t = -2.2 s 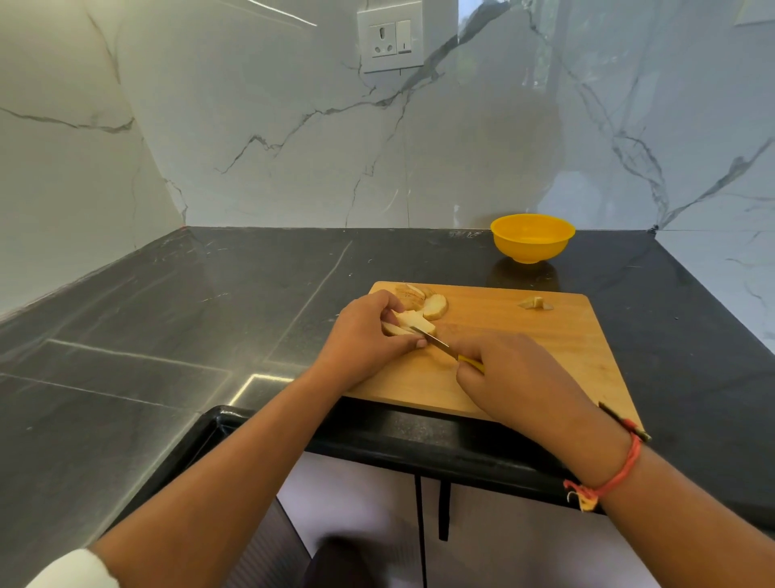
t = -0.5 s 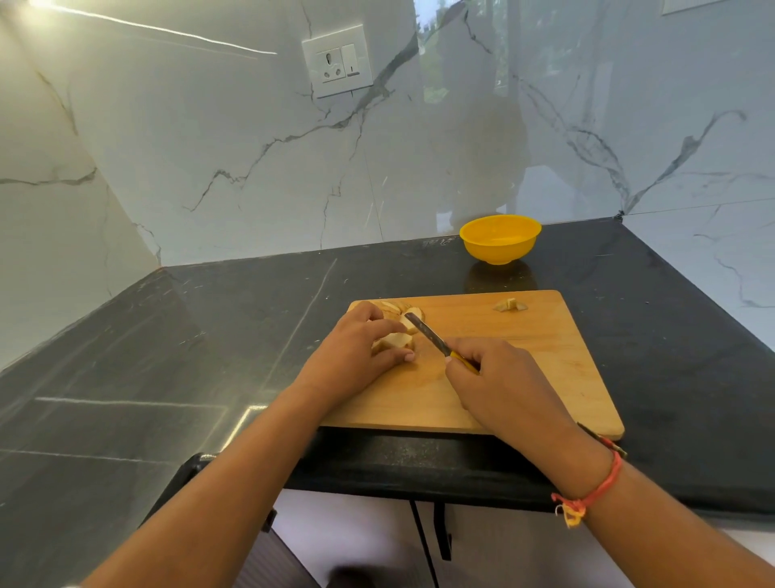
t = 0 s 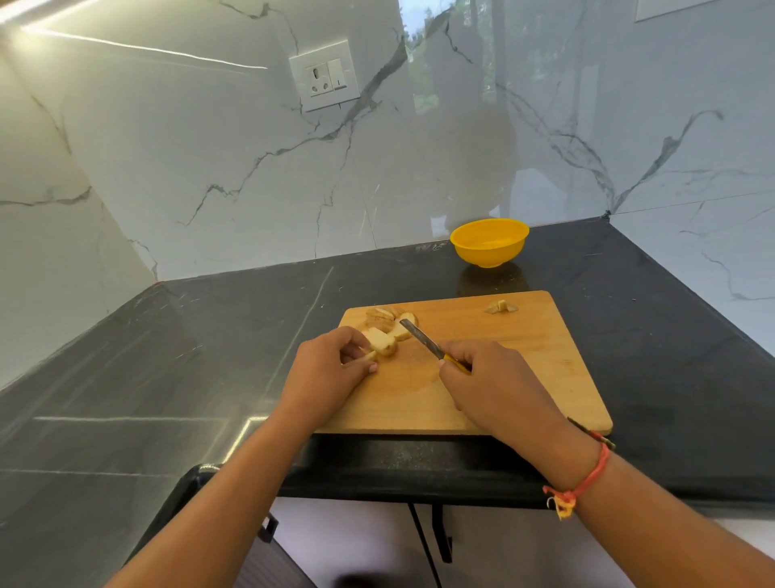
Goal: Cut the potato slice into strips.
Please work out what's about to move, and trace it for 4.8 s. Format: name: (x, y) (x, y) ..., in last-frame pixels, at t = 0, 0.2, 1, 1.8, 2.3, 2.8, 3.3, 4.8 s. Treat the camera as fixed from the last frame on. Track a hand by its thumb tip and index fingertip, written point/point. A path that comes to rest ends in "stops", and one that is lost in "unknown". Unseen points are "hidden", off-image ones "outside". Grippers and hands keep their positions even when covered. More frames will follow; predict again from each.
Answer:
yellow-handled knife: (437, 352) (450, 349) (484, 356) (471, 351) (482, 345) (460, 346) (480, 354) (465, 350)
potato strip: (368, 355) (405, 353) (453, 347) (450, 342) (455, 343) (447, 343) (446, 342) (440, 341)
left hand: (377, 362)/(371, 346) (411, 359)/(407, 349) (450, 343)/(445, 332) (450, 340)/(446, 338) (447, 340)/(441, 329) (441, 342)/(441, 336) (443, 342)/(441, 339) (442, 343)/(434, 334)
right hand: (440, 352)/(429, 330) (451, 351)/(441, 326) (485, 356)/(476, 351) (479, 359)/(479, 362) (484, 345)/(477, 343) (472, 354)/(465, 345) (503, 368)/(489, 364) (467, 352)/(456, 341)

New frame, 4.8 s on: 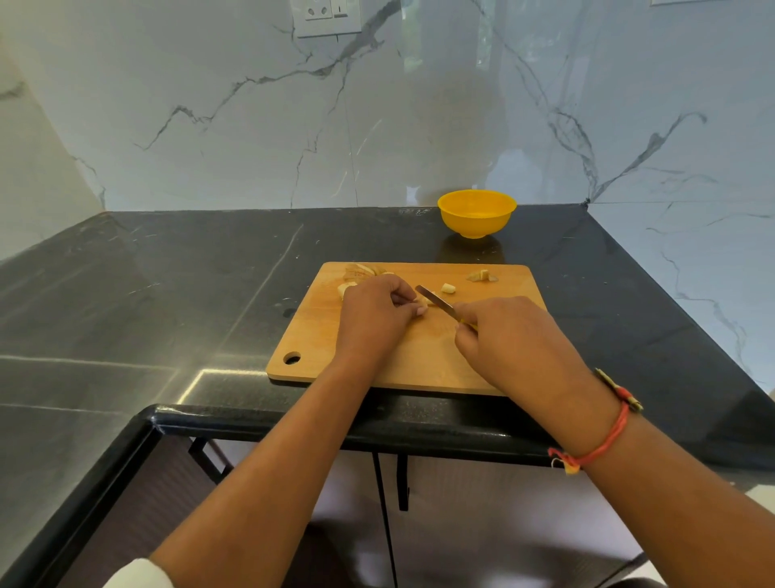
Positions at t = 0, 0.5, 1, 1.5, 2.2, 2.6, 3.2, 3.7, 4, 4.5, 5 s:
yellow-handled knife: (451, 310) (431, 308) (461, 313) (441, 316) (448, 323) (481, 302) (496, 289) (436, 301) (435, 302) (438, 300) (441, 299)
thick potato slice: (344, 289) (344, 289) (344, 289) (344, 289) (344, 289) (344, 289) (344, 289) (355, 294) (358, 296) (381, 281) (387, 292)
small potato cubes: (448, 289) (448, 289) (448, 289) (448, 289) (448, 289) (440, 296) (475, 280) stops
left hand: (424, 303)/(417, 294) (423, 305)/(416, 301) (423, 308)/(413, 296) (419, 305)/(405, 294) (414, 305)/(407, 295) (439, 306)/(426, 280) (465, 287)/(452, 267) (376, 304)/(346, 283) (377, 313)/(354, 279) (398, 302)/(384, 259) (394, 302)/(389, 289)
right hand: (453, 312)/(441, 302) (442, 321)/(437, 315) (470, 328)/(456, 315) (444, 320)/(435, 316) (475, 363)/(455, 336) (488, 302)/(473, 285) (497, 291)/(492, 267) (440, 302)/(433, 281) (437, 304)/(433, 280) (439, 301)/(438, 278) (444, 300)/(442, 277)

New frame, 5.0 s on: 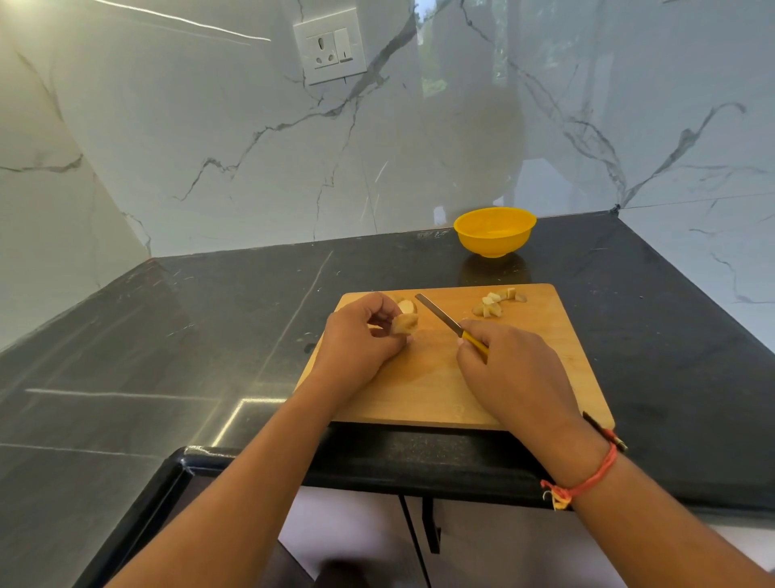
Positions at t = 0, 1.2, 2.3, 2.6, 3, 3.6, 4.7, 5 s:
yellow-handled knife: (457, 329) (452, 334) (452, 332) (452, 331) (453, 332) (453, 333) (488, 321) (489, 324)
thick potato slice: (403, 323) (408, 336) (372, 320) (361, 315) (370, 324) (352, 316) (445, 326) (446, 325)
potato strip: hidden (388, 333) (388, 333) (388, 333) (395, 332) (374, 324) (346, 346) (346, 346)
left hand: (410, 333)/(404, 321) (418, 340)/(418, 333) (382, 327)/(379, 312) (375, 321)/(372, 306) (388, 335)/(383, 314) (372, 322)/(365, 303) (446, 323)/(447, 315) (436, 326)/(439, 325)
right hand: (458, 330)/(457, 305) (451, 334)/(449, 312) (452, 333)/(448, 317) (451, 333)/(449, 316) (452, 332)/(448, 319) (453, 331)/(448, 320) (489, 320)/(484, 313) (488, 323)/(486, 305)

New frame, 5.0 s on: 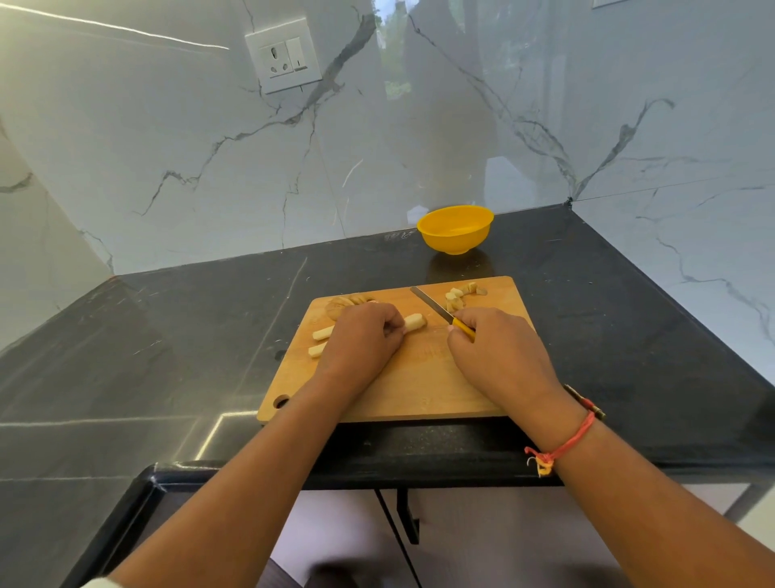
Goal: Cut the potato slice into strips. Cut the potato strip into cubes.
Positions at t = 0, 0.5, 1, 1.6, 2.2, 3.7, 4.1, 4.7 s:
yellow-handled knife: (449, 318) (448, 318) (448, 319) (445, 298) (435, 283) (432, 285) (428, 284) (434, 290)
thick potato slice: (412, 323) (411, 322) (411, 320) (411, 301) (417, 313) (415, 313) (409, 316) (336, 326)
potato strip: (322, 333) (322, 333) (322, 333) (322, 333) (322, 333) (322, 333) (322, 333) (374, 327)
left hand: (401, 324)/(405, 323) (403, 324)/(406, 313) (404, 321)/(407, 314) (408, 310)/(408, 304) (423, 320)/(423, 317) (408, 314)/(412, 316) (412, 320)/(405, 314) (334, 323)/(336, 320)
right hand: (447, 317)/(446, 300) (446, 319)/(444, 318) (446, 316)/(442, 311) (441, 308)/(442, 324) (416, 303)/(420, 318) (425, 308)/(425, 320) (421, 299)/(418, 314) (428, 301)/(428, 313)

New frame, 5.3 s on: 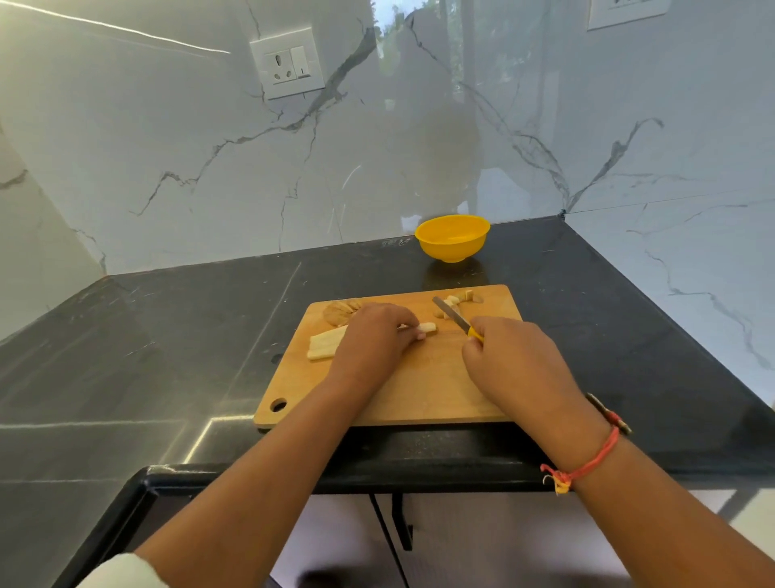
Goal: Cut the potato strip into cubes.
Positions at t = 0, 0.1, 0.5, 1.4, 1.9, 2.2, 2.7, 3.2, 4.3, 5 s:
yellow-handled knife: (465, 326) (464, 332) (448, 337) (453, 342) (438, 330) (433, 329) (456, 337) (440, 333) (436, 335) (441, 343)
potato strip: (424, 327) (425, 329) (422, 326) (421, 325) (419, 326) (415, 325) (414, 325) (415, 324) (410, 325) (407, 326)
right hand: (469, 329)/(465, 335) (468, 336)/(464, 341) (452, 337)/(451, 341) (470, 356)/(464, 352) (440, 330)/(442, 333) (435, 331)/(439, 339) (466, 350)/(459, 347) (436, 331)/(437, 341) (435, 333)/(432, 335) (451, 350)/(443, 355)

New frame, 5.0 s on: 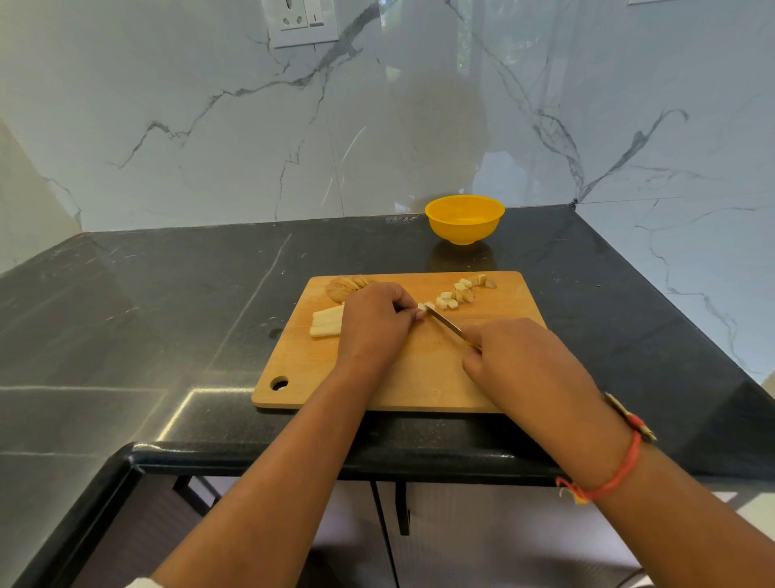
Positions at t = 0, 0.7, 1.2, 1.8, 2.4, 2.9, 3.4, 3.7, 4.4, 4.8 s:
yellow-handled knife: (455, 329) (438, 320) (446, 331) (473, 322) (497, 312) (483, 298) (446, 319) (445, 320) (455, 319) (455, 320)
potato strip: (325, 331) (325, 331) (325, 331) (325, 331) (325, 331) (325, 331) (347, 328) (350, 329) (424, 310) (423, 310)
left hand: (420, 306)/(418, 307) (414, 306)/(415, 304) (412, 306)/(415, 308) (438, 313)/(425, 286) (449, 303)/(436, 282) (434, 296)/(426, 275) (344, 329)/(343, 319) (350, 332)/(350, 324) (424, 306)/(423, 300) (425, 305)/(420, 299)
right hand: (467, 336)/(456, 341) (436, 316)/(435, 322) (452, 336)/(447, 343) (475, 329)/(467, 331) (502, 317)/(498, 337) (486, 306)/(479, 319) (451, 322)/(443, 326) (450, 324)/(443, 325) (455, 317)/(451, 326) (456, 318)/(450, 318)

